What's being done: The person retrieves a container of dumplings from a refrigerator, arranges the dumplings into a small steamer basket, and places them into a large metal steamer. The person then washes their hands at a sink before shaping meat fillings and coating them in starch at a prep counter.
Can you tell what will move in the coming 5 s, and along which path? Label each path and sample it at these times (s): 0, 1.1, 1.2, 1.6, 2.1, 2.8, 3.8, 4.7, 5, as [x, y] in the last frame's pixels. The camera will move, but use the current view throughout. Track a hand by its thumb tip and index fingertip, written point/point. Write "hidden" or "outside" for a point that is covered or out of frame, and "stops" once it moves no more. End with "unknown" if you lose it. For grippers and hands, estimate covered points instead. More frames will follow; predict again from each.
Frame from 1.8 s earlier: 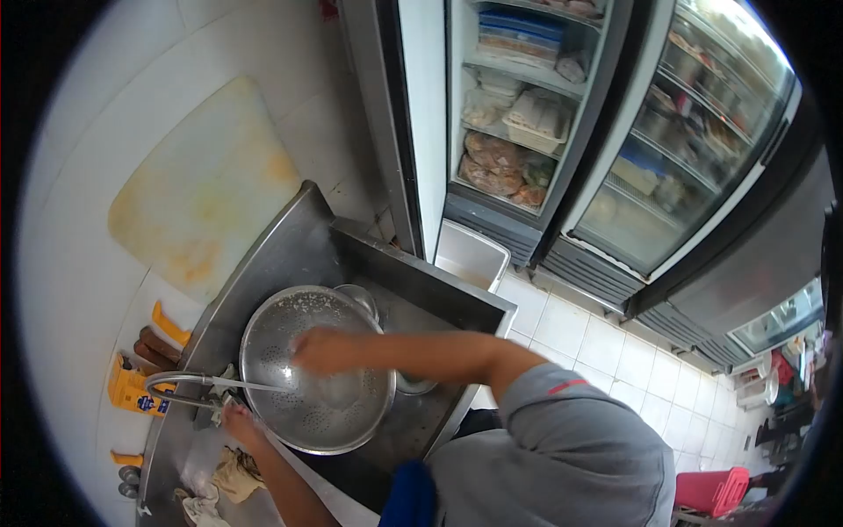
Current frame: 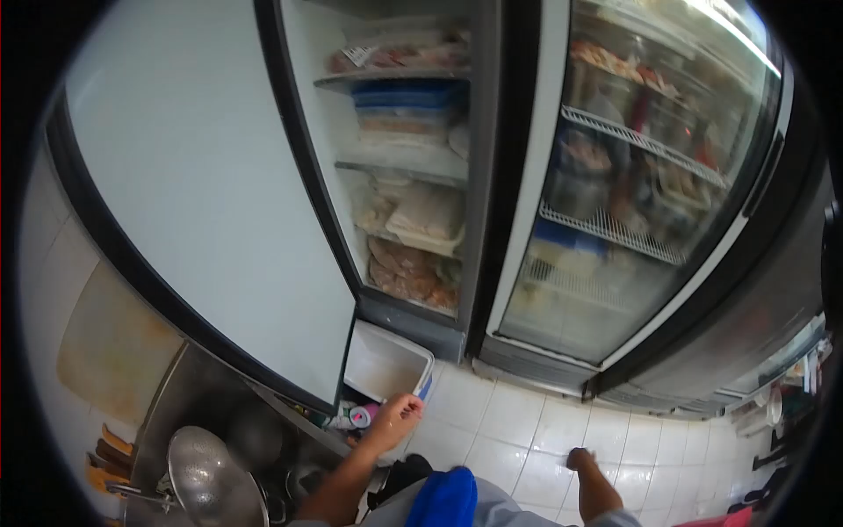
clear plastic dumpling container: [411, 32] [389, 29] [395, 27] [394, 14] [383, 8] [350, 2] [427, 337] [350, 453] [378, 452]
translucent container lid with label: hidden hidden hidden hidden hidden hidden [434, 333] [354, 447] [377, 446]
left hand: [418, 414]/[418, 409] [319, 374]/[324, 374] [328, 368]/[329, 366] [336, 334]/[339, 338] [361, 329]/[363, 329] [281, 208]/[308, 203] [374, 370]/[380, 346] [339, 494]/[327, 485] [402, 495]/[389, 507]
right hand: [561, 448]/[570, 437] [424, 22]/[436, 12] [428, 26]/[442, 14] outside outside outside [539, 251]/[517, 250] [398, 369]/[389, 379] [407, 367]/[406, 384]

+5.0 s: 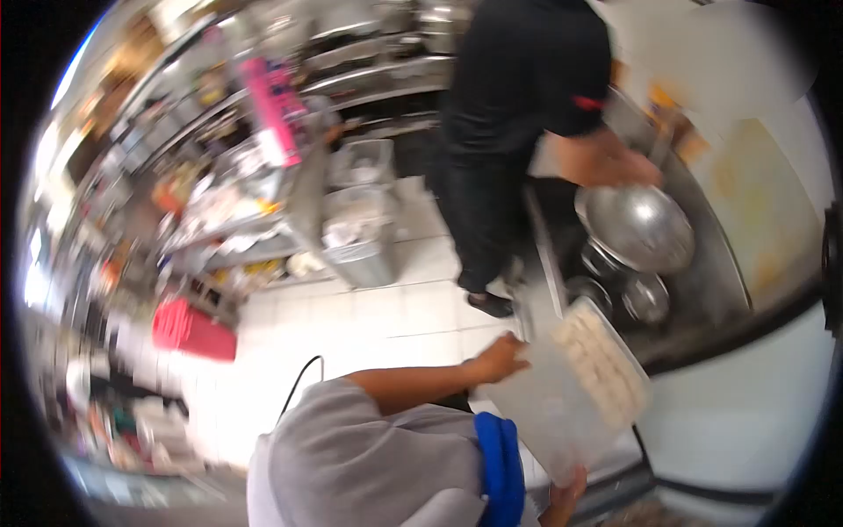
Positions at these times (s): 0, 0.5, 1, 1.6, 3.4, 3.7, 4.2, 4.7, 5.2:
clear plastic dumpling container: [569, 393] [570, 362] [577, 362] [576, 360] hidden [571, 375] [567, 389] [561, 366] [564, 366]
translucent container lid with label: [569, 393] [559, 369] [567, 371] [562, 372] hidden hidden hidden hidden hidden
pork dumpling: hidden hidden hidden hidden hidden [555, 395] [550, 406] [539, 384] [550, 389]
left hand: [525, 367]/[526, 347] [509, 368]/[496, 341] [527, 361]/[515, 358] [522, 353]/[522, 324] unknown
right hand: [583, 468]/[574, 453] [581, 386]/[577, 375] [562, 400]/[571, 383] [591, 427]/[625, 408] unknown

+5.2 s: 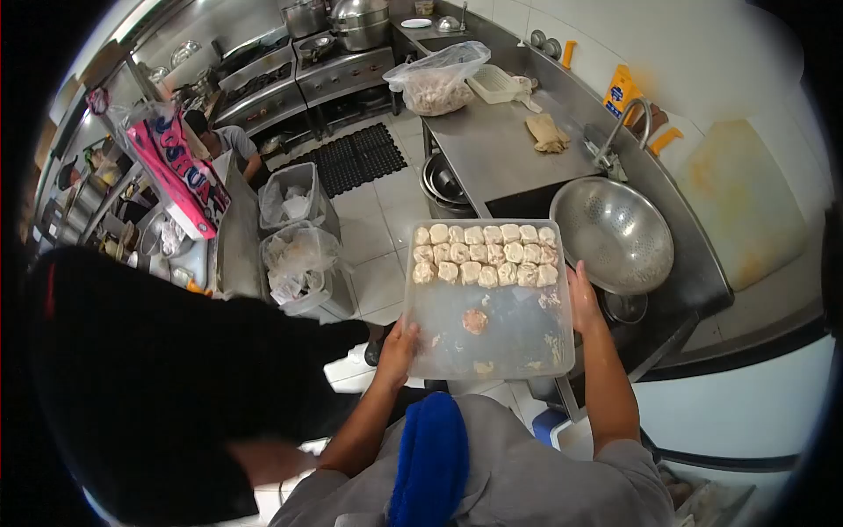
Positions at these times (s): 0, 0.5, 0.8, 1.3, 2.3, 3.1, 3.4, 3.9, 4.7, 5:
clear plastic dumpling container: [487, 298] [493, 279] [478, 279] stops
small brown bamboo steamer basket: hidden hidden hidden hidden hidden hidden [100, 340] [121, 359] [136, 360] [138, 361]
pork dumpling: [474, 320] [483, 292] stops
pork dumpling: [547, 275] [537, 262] [519, 265] stops
pork dumpling: [527, 275] [521, 261] [506, 264] stops
pork dumpling: [507, 274] [505, 260] [494, 262] stops
left hand: [414, 324]/[415, 310] [436, 305]/[433, 292] [433, 300]/[427, 286] [180, 363]/[184, 354] [114, 401]/[117, 394] [91, 378]/[96, 373] [105, 359]/[110, 352] [126, 358]/[131, 349] [137, 367]/[138, 357] [139, 364]/[139, 355]
right hand: [581, 262]/[551, 260] [513, 365]/[517, 348] [443, 358]/[440, 348] [263, 356]/[260, 349] [51, 351]/[50, 341] [58, 337]/[54, 323] [102, 357]/[101, 345] [125, 370]/[120, 361] unknown

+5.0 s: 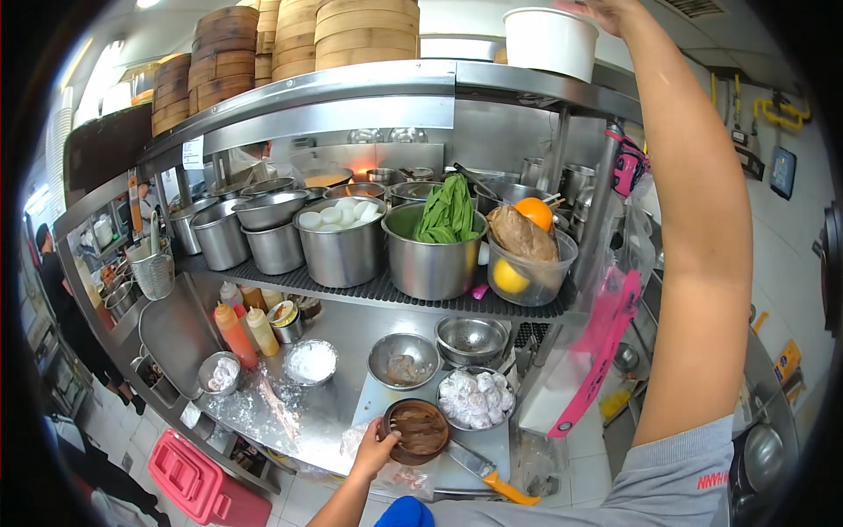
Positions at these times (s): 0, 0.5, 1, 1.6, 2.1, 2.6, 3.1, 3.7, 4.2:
small brown bamboo steamer basket: [415, 431] [396, 434] [396, 434] [410, 429] [412, 433] [463, 449] [662, 472] [697, 426] [717, 386]
clear plastic liner sheet: hidden [434, 291] [413, 411] [407, 432] [410, 436] [458, 447] [643, 475] [686, 434] [709, 396]
left hand: [397, 435]/[385, 419] [384, 419]/[370, 392] [402, 417]/[403, 418] [402, 435]/[377, 423] [398, 432]/[378, 421] [440, 440]/[433, 420] [638, 466]/[639, 453] [684, 427]/[679, 421] [706, 388]/[700, 384]
right hand: outside [442, 269]/[435, 262] [422, 398]/[420, 394] [410, 421]/[410, 416] [409, 422]/[410, 417] [478, 432]/[479, 419] [683, 479]/[691, 468] [733, 411]/[736, 405] [725, 406]/[727, 400]

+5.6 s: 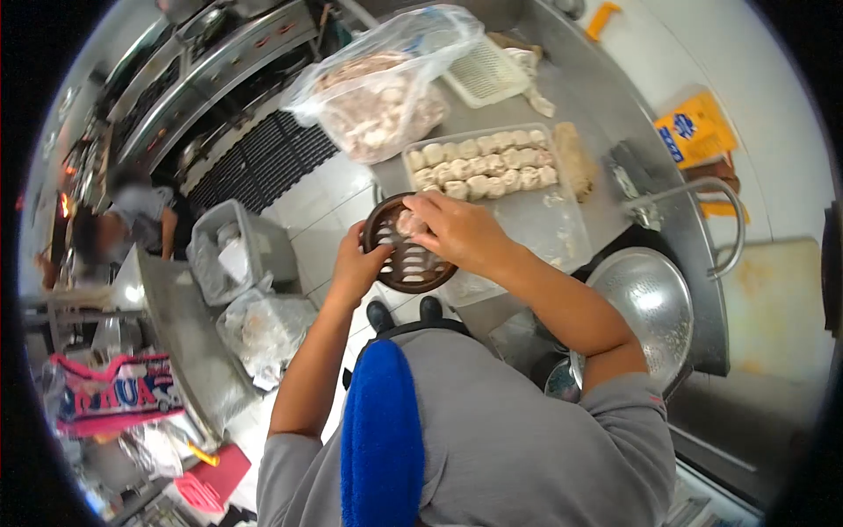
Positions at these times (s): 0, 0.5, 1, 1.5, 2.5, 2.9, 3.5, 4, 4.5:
pork dumpling: [547, 175] [546, 174] [544, 176] [527, 216] [390, 244] [395, 239] [394, 240] [388, 236] [396, 241]
pork dumpling: [529, 178] [529, 178] [529, 178] [529, 178] [529, 178] [529, 179] [528, 180] [519, 184] [536, 203]
right hand: [421, 231]/[420, 207] [545, 187]/[549, 162] [538, 190]/[542, 166] [530, 220]/[525, 195] [399, 250]/[386, 232] [483, 186]/[486, 158] [522, 193]/[529, 166] [521, 199]/[532, 178] [539, 208]/[538, 200]

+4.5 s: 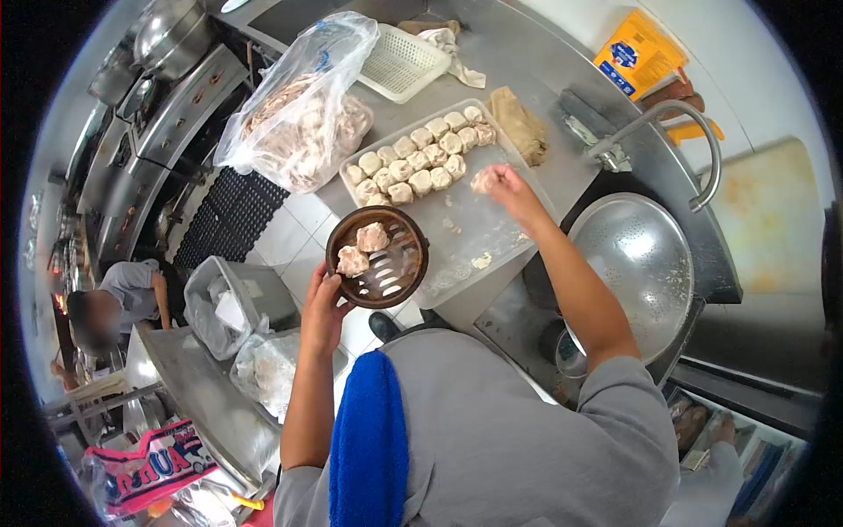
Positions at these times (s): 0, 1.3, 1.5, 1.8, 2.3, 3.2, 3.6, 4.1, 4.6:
small brown bamboo steamer basket: [377, 257] [375, 257] [377, 257] [377, 257] [375, 257] [198, 256] [155, 226] [146, 149] [154, 69]
pork dumpling: [371, 237] [372, 237] [373, 237] [373, 237] [370, 238] [192, 241] [152, 214] [146, 141] [157, 59]
pork dumpling: [352, 261] [354, 260] [354, 260] [354, 261] [352, 261] [191, 260] [151, 230] [141, 155] [152, 68]
pork dumpling: [485, 180] [384, 266] [396, 262] [398, 261] [393, 262] hidden hidden [152, 145] [158, 69]
pork dumpling: [456, 166] [456, 166] [456, 166] [454, 166] [462, 172] [188, 275] [151, 239] [149, 162] [156, 78]
left hand: [333, 278]/[335, 259] [337, 276]/[336, 259] [338, 277]/[336, 261] [337, 277]/[336, 261] [339, 277]/[334, 259] [183, 273]/[192, 266] [143, 241]/[152, 238] [134, 162]/[140, 162] [128, 70]/[132, 67]
right hand: [488, 186]/[487, 177] [397, 276]/[384, 253] [442, 206]/[442, 179] [456, 182]/[446, 159] [461, 179]/[461, 159] [186, 278]/[171, 270] [149, 238]/[139, 234] [154, 126]/[146, 127] [164, 62]/[156, 59]

